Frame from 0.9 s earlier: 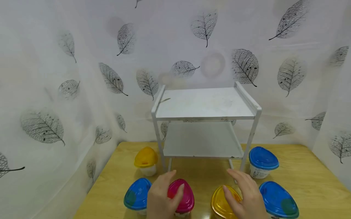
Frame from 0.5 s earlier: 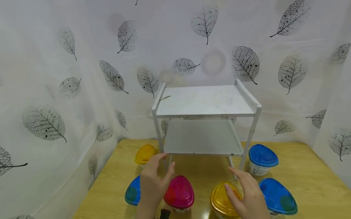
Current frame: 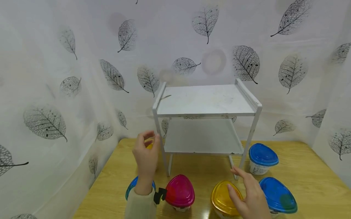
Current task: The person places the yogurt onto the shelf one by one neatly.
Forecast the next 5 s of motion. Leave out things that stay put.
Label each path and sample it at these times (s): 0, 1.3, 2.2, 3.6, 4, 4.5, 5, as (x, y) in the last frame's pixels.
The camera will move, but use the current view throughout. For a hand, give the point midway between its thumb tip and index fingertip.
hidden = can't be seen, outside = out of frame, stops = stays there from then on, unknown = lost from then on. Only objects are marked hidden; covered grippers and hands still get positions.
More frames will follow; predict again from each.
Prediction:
blue-lidded yogurt cup: (278, 199) (273, 195) (272, 194) (275, 194) (275, 194) (274, 194) (272, 193)
left hand: (155, 134) (160, 129) stops
right hand: (231, 176) (267, 179) (266, 186) (277, 186) (280, 188) (278, 186) (274, 185)

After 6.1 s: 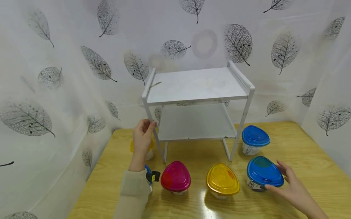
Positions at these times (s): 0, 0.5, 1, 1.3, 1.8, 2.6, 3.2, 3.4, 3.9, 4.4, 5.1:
blue-lidded yogurt cup: (263, 175) (263, 174) (262, 174) (262, 174) (262, 171) (261, 163) (259, 158) (257, 156) (252, 151) (251, 143) (246, 131)
right hand: (273, 170) (271, 175) (264, 177) (263, 177) (263, 173) (261, 165) (258, 158) (257, 155) (251, 151) (249, 144) (244, 132)

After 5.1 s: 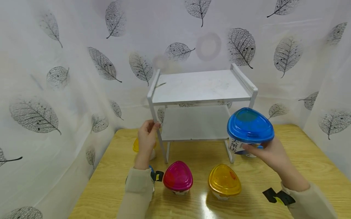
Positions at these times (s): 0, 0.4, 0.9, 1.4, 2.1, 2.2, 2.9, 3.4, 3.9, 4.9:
blue-lidded yogurt cup: (249, 131) (252, 122) (254, 110) (252, 95) (238, 69) (235, 66) (217, 71) (213, 74) (213, 75) (208, 75)
right hand: (247, 133) (249, 124) (250, 114) (247, 97) (236, 69) (234, 65) (217, 71) (214, 73) (223, 77) (217, 78)

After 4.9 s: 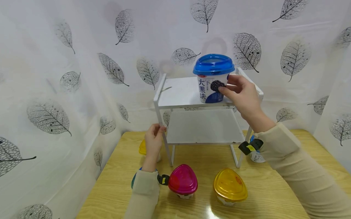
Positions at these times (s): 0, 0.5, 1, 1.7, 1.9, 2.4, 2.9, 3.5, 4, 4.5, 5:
blue-lidded yogurt cup: (213, 78) (200, 79) (187, 80) (173, 81) (171, 80) (169, 80) stops
right hand: (222, 82) (209, 82) (197, 84) (182, 86) (180, 86) (177, 86) (183, 87) (199, 110) (208, 132) (214, 145) (220, 154)

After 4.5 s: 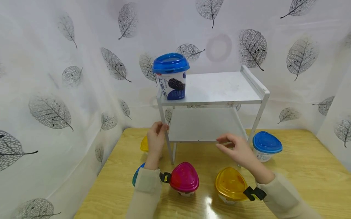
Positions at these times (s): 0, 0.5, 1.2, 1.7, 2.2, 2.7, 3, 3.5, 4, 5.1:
right hand: (217, 143) (223, 153) (240, 162) (252, 160) (255, 148) (260, 132) (261, 135) (262, 139) stops

